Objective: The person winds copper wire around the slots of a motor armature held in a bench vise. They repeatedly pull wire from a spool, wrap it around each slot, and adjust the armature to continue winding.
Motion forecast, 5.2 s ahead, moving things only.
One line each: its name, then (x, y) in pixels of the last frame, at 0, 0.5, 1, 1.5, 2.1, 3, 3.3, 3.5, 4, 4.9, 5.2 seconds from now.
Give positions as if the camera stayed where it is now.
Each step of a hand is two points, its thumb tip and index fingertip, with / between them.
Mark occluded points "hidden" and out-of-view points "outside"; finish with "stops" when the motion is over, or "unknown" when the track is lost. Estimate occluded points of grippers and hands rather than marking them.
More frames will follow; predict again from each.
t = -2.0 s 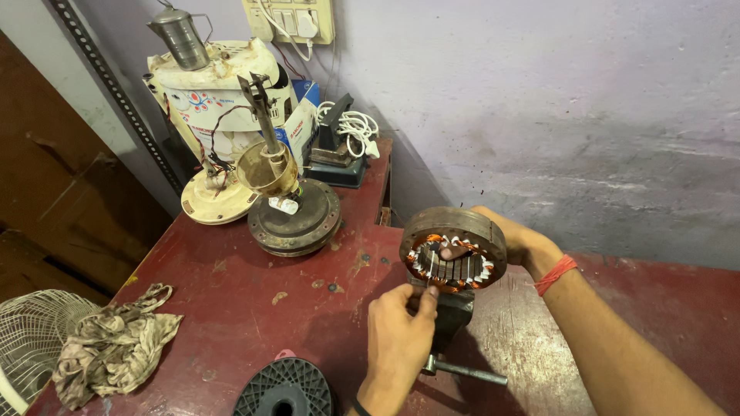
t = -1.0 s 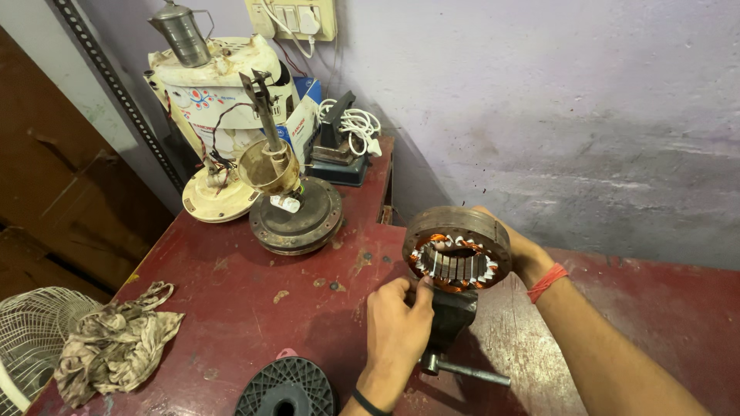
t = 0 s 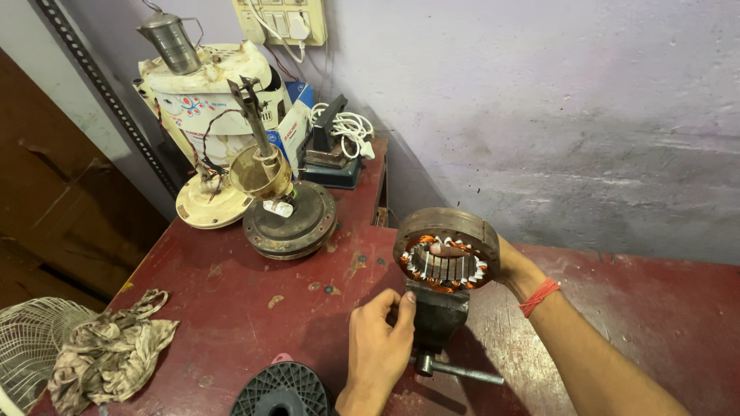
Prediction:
thin copper wire strand: (410, 290) (412, 318) (411, 312) (411, 309) (409, 319) (413, 323) (413, 324) (413, 322) (416, 321) (406, 311) (415, 286)
left hand: (411, 293)/(407, 319) (429, 281)/(398, 219) (424, 281)/(416, 227) (414, 284)/(415, 228) (415, 287)/(409, 236) (422, 287)/(421, 238) (422, 289)/(420, 238) (422, 290)/(423, 240) (409, 378)/(373, 299) (389, 321)/(393, 334) (411, 277)/(417, 297)
right hand: (439, 248)/(428, 229) (439, 246)/(427, 225) (457, 287)/(477, 221) (430, 284)/(441, 252) (434, 289)/(444, 247) (436, 287)/(442, 256) (436, 287)/(442, 258) (436, 288)/(443, 259) (490, 330)/(503, 310) (421, 304)/(425, 298) (439, 302)/(444, 293)

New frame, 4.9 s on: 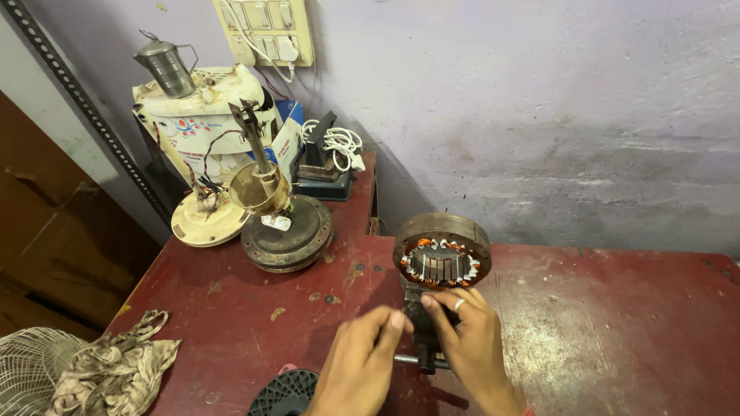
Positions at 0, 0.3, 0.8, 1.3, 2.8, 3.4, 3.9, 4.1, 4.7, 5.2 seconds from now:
thin copper wire strand: (412, 307) (418, 285) (425, 264) (427, 275) (428, 287) (417, 281) (420, 283) (420, 284) (430, 283) (430, 285)
left hand: (398, 315)/(401, 328) (415, 275)/(420, 294) (425, 265)/(431, 281) (431, 284)/(424, 277) (432, 290)/(407, 297) (420, 281)/(410, 304) (424, 282)/(414, 303) (425, 283)/(415, 304) (438, 285)/(419, 300) (441, 287)/(409, 308)
right hand: (425, 300)/(428, 295) (440, 298)/(444, 291) (528, 205)/(477, 237) (499, 201)/(465, 259) (442, 248)/(430, 237) (441, 241)/(431, 241) (456, 228)/(444, 227) (456, 227)/(446, 228) (446, 239)/(437, 241) (453, 229)/(445, 226)

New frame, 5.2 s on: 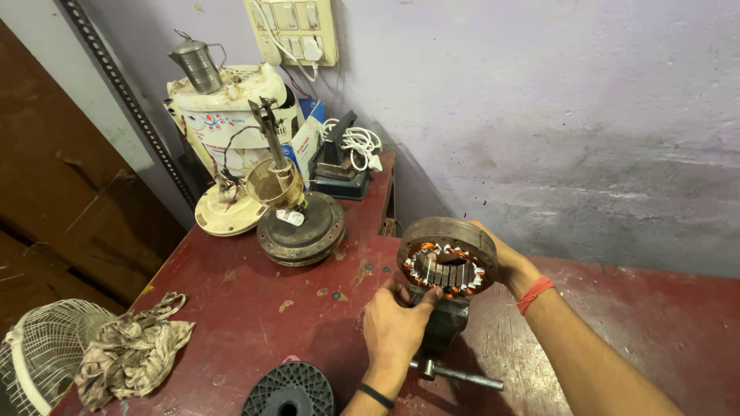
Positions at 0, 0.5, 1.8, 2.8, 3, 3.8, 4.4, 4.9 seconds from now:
thin copper wire strand: (434, 289) (434, 288) (411, 284) hidden hidden (423, 284) (420, 280) (418, 279)
left hand: (440, 291)/(406, 309) (439, 292)/(405, 307) (411, 286)/(405, 308) (426, 202)/(432, 224) (420, 205)/(429, 225) (423, 285)/(402, 292) (421, 280)/(409, 306) (419, 280)/(409, 309)
right hand: (464, 234)/(456, 230) (466, 297)/(471, 238) (433, 291)/(437, 261) (433, 289)/(442, 255) (438, 290)/(457, 254) (441, 293)/(443, 261) (448, 240)/(440, 247) (457, 239)/(448, 235)

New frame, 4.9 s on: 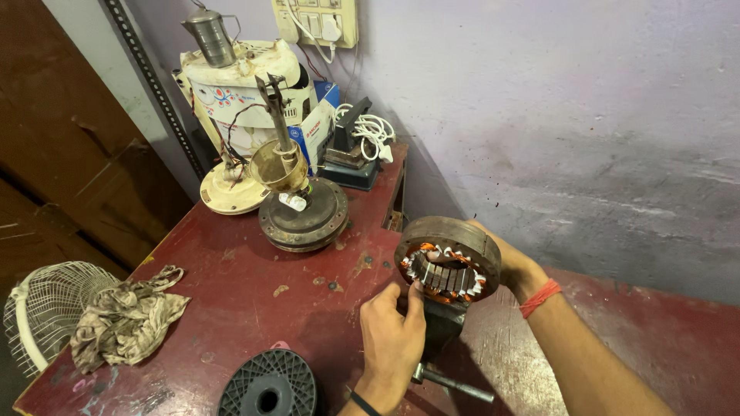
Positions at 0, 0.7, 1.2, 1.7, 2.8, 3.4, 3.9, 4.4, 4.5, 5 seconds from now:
left hand: (416, 283)/(402, 312) (415, 283)/(403, 304) (427, 288)/(411, 304) (424, 287)/(410, 302) (417, 283)/(405, 301) (411, 286)/(402, 305) (421, 286)/(400, 232) (421, 286)/(426, 240) stops
right hand: (461, 242)/(453, 236) (451, 257)/(439, 242) (440, 261)/(425, 242) (461, 250)/(457, 236) (461, 251)/(455, 234) (458, 251)/(449, 235) (446, 255)/(426, 235) (447, 232)/(429, 234) (467, 251)/(432, 228) (449, 242)/(449, 251)

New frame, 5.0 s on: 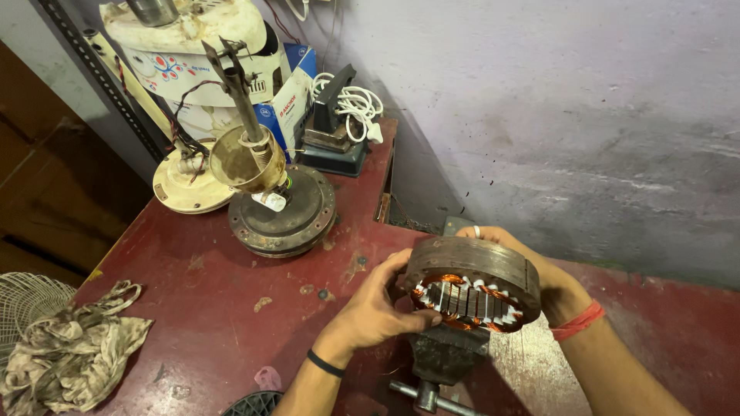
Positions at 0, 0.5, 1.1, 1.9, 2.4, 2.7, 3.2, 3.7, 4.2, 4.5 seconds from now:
black plastic wire spool: (253, 407) (253, 407) (253, 407) (253, 407) (253, 407) (253, 407) (253, 407) (253, 407) outside outside
thin copper wire strand: (435, 320) (426, 326) (423, 330) (419, 323) (422, 322) (420, 322) (424, 327) (411, 354) (396, 388) (384, 387)
left hand: (435, 325)/(436, 257) (429, 322)/(435, 261) (426, 325)/(434, 267) (422, 319)/(432, 256) (419, 317)/(431, 255) (420, 317)/(429, 257) (424, 324)/(432, 260) outside/(321, 324) outside/(290, 390) outside/(276, 366)
right hand: (462, 258)/(455, 259) (502, 350)/(514, 258) (440, 326)/(453, 294) (438, 322)/(456, 283) (442, 324)/(460, 282) (440, 318)/(455, 285) (443, 323)/(461, 285) (526, 414)/(530, 384) outside outside/(422, 378)

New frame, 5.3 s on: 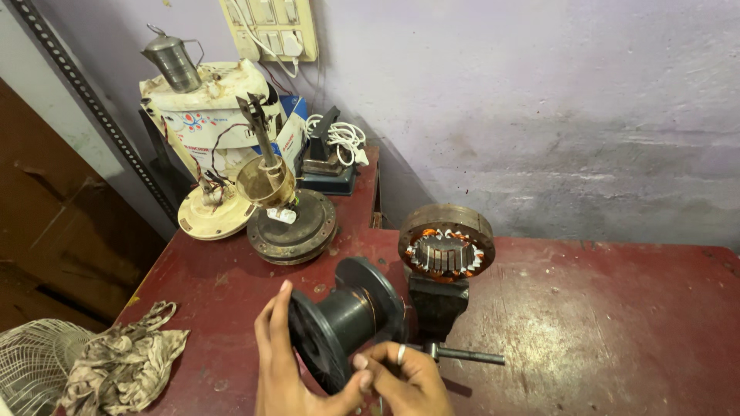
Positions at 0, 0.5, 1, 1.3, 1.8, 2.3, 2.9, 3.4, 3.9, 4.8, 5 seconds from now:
black plastic wire spool: (346, 322) (230, 292) (262, 381) (245, 367) stops
thin copper wire strand: (372, 318) (401, 312) (400, 304) (409, 301) (403, 273) (413, 295) (416, 279) (415, 276) (409, 303) (431, 274) (433, 268)
left hand: (366, 373)/(278, 280) (203, 303)/(194, 268) outside/(250, 328) (335, 324)/(319, 243) (408, 262)/(415, 213) (413, 264)/(419, 222) (415, 271)/(421, 227) (414, 269)/(420, 227) (415, 272)/(417, 228) (422, 301)/(421, 286) (438, 314)/(445, 313)
right hand: (366, 358)/(359, 364) (414, 339)/(402, 350) (440, 413)/(442, 395) (427, 310)/(433, 305) (399, 279)/(408, 273) (444, 309)/(443, 313) (461, 323)/(471, 317) (420, 283)/(425, 282) (494, 309)/(495, 310) (438, 271)/(445, 280) (438, 268)/(444, 278)

